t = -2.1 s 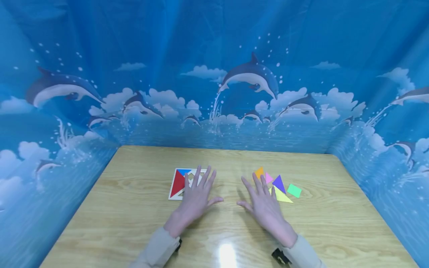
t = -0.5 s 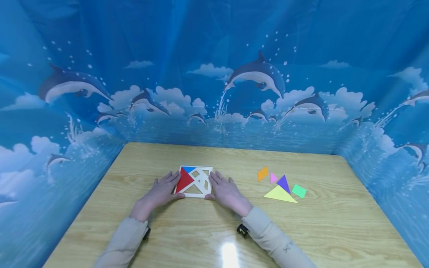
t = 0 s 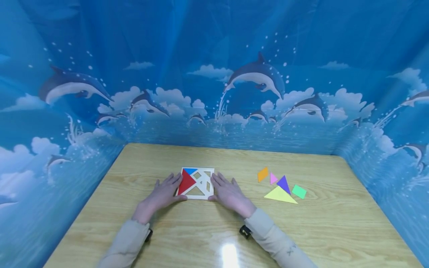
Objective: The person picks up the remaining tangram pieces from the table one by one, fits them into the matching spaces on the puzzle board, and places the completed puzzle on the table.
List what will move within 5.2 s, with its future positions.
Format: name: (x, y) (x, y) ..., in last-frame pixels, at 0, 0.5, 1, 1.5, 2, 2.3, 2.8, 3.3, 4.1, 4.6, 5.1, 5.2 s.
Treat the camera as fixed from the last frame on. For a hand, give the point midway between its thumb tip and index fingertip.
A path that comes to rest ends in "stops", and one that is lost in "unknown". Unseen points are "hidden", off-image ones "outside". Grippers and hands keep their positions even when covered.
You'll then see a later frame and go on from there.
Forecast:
white tangram puzzle board: (196, 183) (199, 184) (203, 186) (207, 187) (210, 189) (213, 189) (217, 190) (220, 192) (225, 193) (230, 194) (234, 196) (234, 197)

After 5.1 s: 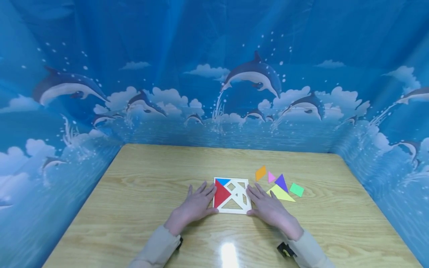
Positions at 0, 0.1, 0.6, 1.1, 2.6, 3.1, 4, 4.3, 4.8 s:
large yellow triangle piece: (279, 194) (279, 194) (279, 194) (279, 194) (273, 193) (274, 193) (276, 194) (275, 194) (264, 190)
left hand: (216, 200) (217, 201) (218, 203) (219, 204) (225, 207) unknown

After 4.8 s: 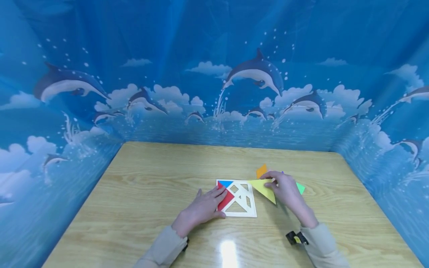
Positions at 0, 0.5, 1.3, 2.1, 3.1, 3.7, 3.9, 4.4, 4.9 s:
large yellow triangle piece: (265, 188) (250, 193) (242, 199) (235, 208) stops
right hand: (263, 182) (250, 188) (242, 196) (234, 202) (234, 205) (234, 197) (235, 194) (247, 182) (260, 173)

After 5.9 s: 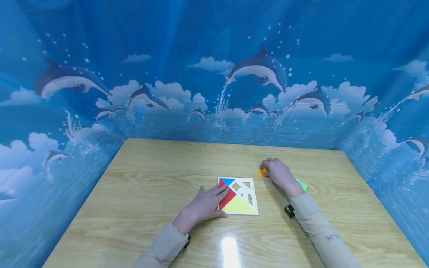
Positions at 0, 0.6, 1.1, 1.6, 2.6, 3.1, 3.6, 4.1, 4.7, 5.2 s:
orange parallelogram piece: (263, 171) (262, 168) (262, 173) (254, 181) (251, 195) (251, 197) stops
right hand: (262, 172) (262, 168) (258, 167) (252, 174) (247, 189) (247, 192) (247, 194) (246, 194) (248, 184) (253, 177)

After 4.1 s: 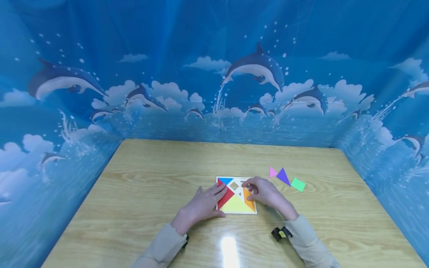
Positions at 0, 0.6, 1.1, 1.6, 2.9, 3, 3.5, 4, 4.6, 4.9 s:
green square piece: (298, 185) (298, 185) (298, 185) hidden (292, 180) (289, 179) (270, 176) (252, 175) (237, 182) (235, 184)
right hand: (245, 193) (246, 183) (251, 177) (279, 172) (291, 177) (287, 175) (270, 172) (251, 172) (236, 179) (234, 181)

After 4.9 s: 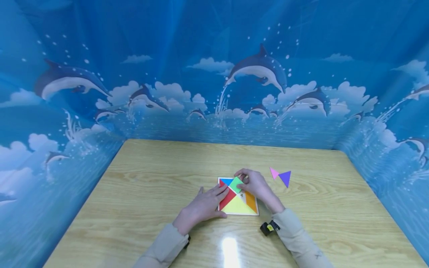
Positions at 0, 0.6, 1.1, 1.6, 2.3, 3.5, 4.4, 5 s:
small pink triangle piece: (274, 173) (274, 173) (274, 173) (274, 173) hidden (269, 170) (249, 177) (245, 188)
right hand: (236, 182) (236, 184) (235, 182) (238, 175) (264, 167) (267, 169) (252, 176) (244, 186)

